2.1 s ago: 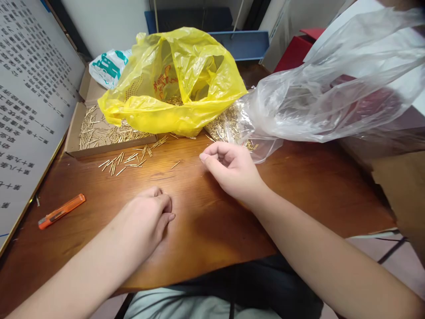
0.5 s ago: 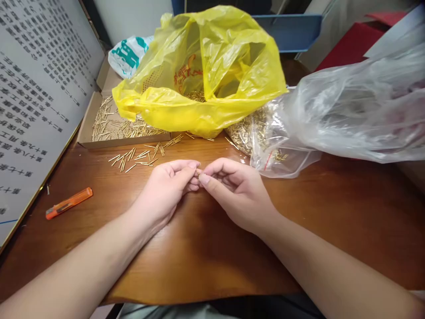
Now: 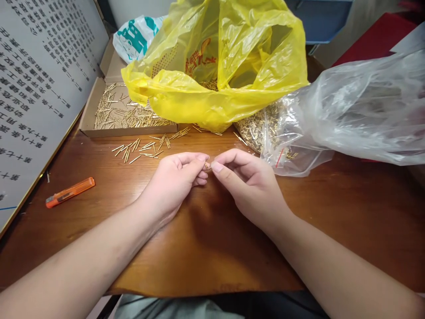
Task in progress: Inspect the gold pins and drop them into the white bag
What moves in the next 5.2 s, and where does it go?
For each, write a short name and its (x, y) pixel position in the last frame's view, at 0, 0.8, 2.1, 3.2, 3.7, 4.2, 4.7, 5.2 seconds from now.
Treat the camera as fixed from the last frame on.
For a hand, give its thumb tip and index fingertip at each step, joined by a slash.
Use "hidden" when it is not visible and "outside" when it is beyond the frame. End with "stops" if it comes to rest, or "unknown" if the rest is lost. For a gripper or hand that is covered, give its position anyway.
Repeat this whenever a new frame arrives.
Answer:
gold pin: (208, 165) (210, 162) (195, 163) stops
left hand: (208, 156)/(211, 165) (209, 157)/(212, 165) (188, 156)/(192, 157) unknown

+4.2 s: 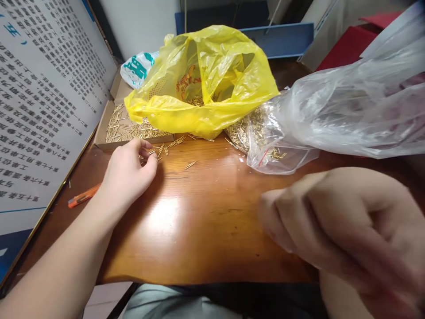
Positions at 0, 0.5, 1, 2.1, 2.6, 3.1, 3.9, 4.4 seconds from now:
left hand: (156, 156)/(153, 152) (157, 156)/(156, 152) (154, 153)/(155, 156) (181, 158)/(183, 169) (181, 157)/(181, 168) (181, 155)/(181, 168) (186, 172)/(191, 172) (189, 175)/(188, 167)

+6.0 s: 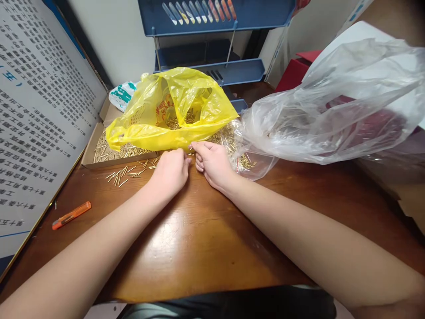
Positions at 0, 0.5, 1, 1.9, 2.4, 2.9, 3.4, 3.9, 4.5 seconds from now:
gold pin: (191, 146) (172, 175) (170, 178) (167, 180) (167, 180) (164, 182) (168, 179) (171, 176) (168, 180)
left hand: (186, 160)/(186, 164) (166, 182)/(164, 181) (167, 182)/(166, 181) (161, 180)/(159, 178) (162, 181)/(159, 179) (164, 181)/(162, 179) (165, 179)/(163, 178) (162, 182)/(170, 177) (167, 182)/(167, 182)
right hand: (188, 144)/(198, 154) (168, 169)/(173, 179) (163, 172)/(175, 187) (164, 179)/(169, 187) (165, 180)/(168, 188) (162, 181)/(163, 189) (168, 178)/(171, 182) (172, 174)/(177, 182) (162, 179)/(173, 186)

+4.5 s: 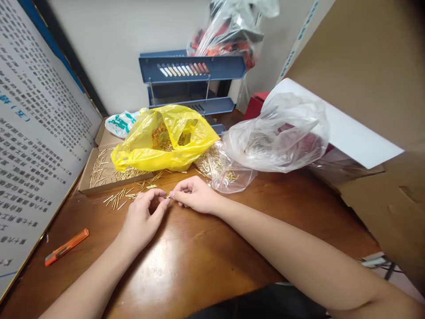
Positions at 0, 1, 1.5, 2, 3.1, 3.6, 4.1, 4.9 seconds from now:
white plastic bag with teal print: (124, 123) (115, 128) (69, 56) (220, 221) (191, 246) (169, 246) (184, 270) (185, 261)
left hand: (169, 198)/(168, 198) (156, 196)/(159, 203) (160, 197)/(165, 200) (158, 197)/(165, 199) (122, 276)/(120, 296) unknown
right hand: (165, 196)/(174, 201) (125, 127)/(123, 120) (109, 73)/(119, 87) (244, 225)/(235, 230) (211, 263)/(191, 232) (179, 271)/(163, 235) (176, 218)/(164, 221) (170, 193)/(176, 199)

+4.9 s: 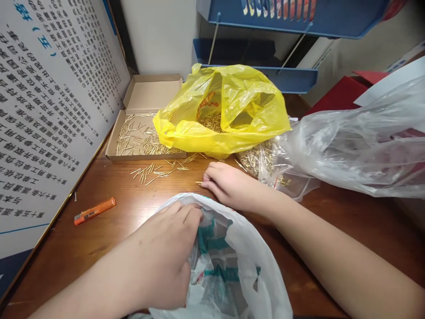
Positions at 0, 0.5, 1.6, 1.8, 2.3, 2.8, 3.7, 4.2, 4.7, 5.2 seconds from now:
white plastic bag with teal print: (219, 264) (211, 269) (206, 269) stops
gold pin: (199, 183) hidden (212, 217) stops
gold pin: (200, 183) hidden (212, 219) stops
gold pin: (199, 182) hidden (210, 216) stops
gold pin: hidden hidden hidden hidden (210, 178) (209, 182) (210, 184) (222, 177) (234, 170) (246, 163)
left hand: (177, 261)/(197, 239) (185, 240)/(202, 206) (183, 171)/(183, 173) (183, 170)/(182, 173) (206, 181)/(203, 183) (208, 181)/(205, 181) (206, 179)/(205, 182) (200, 189)/(203, 191) (204, 184)/(203, 193) (202, 186)/(205, 193)
right hand: (204, 181)/(210, 189) (207, 211)/(213, 214) (229, 182)/(222, 180) (229, 181)/(223, 179) (214, 177)/(211, 184) (210, 179)/(209, 188) (217, 183)/(218, 188) unknown

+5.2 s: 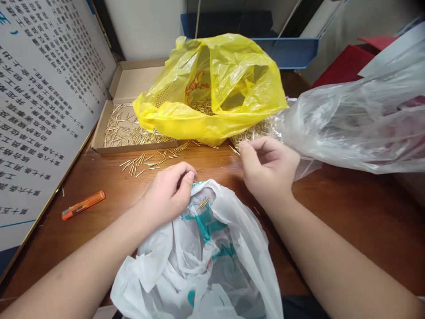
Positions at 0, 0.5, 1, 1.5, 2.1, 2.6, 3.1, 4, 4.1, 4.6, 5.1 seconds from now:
gold pin: (238, 146) (234, 149) (231, 153) (226, 156) (207, 168) (207, 169) (207, 171) (207, 173) (211, 180) (194, 203) (198, 200)
left hand: (193, 173)/(196, 181) (263, 196)/(265, 205) (264, 202)/(263, 210) (213, 170)/(201, 164) (205, 172)/(204, 168) (204, 173)/(203, 170) (202, 177)/(204, 171) (198, 163)/(204, 171) (198, 161)/(203, 170) (165, 158)/(171, 163) (168, 159)/(169, 157)
right hand: (242, 141)/(247, 154) (279, 115)/(279, 138) (275, 119)/(278, 138) (231, 142)/(229, 164) (207, 161)/(216, 177) (203, 160)/(216, 178) (204, 164)/(217, 178) (204, 166)/(218, 183) (207, 170)/(220, 187) (197, 201)/(193, 204) (207, 181)/(200, 184)

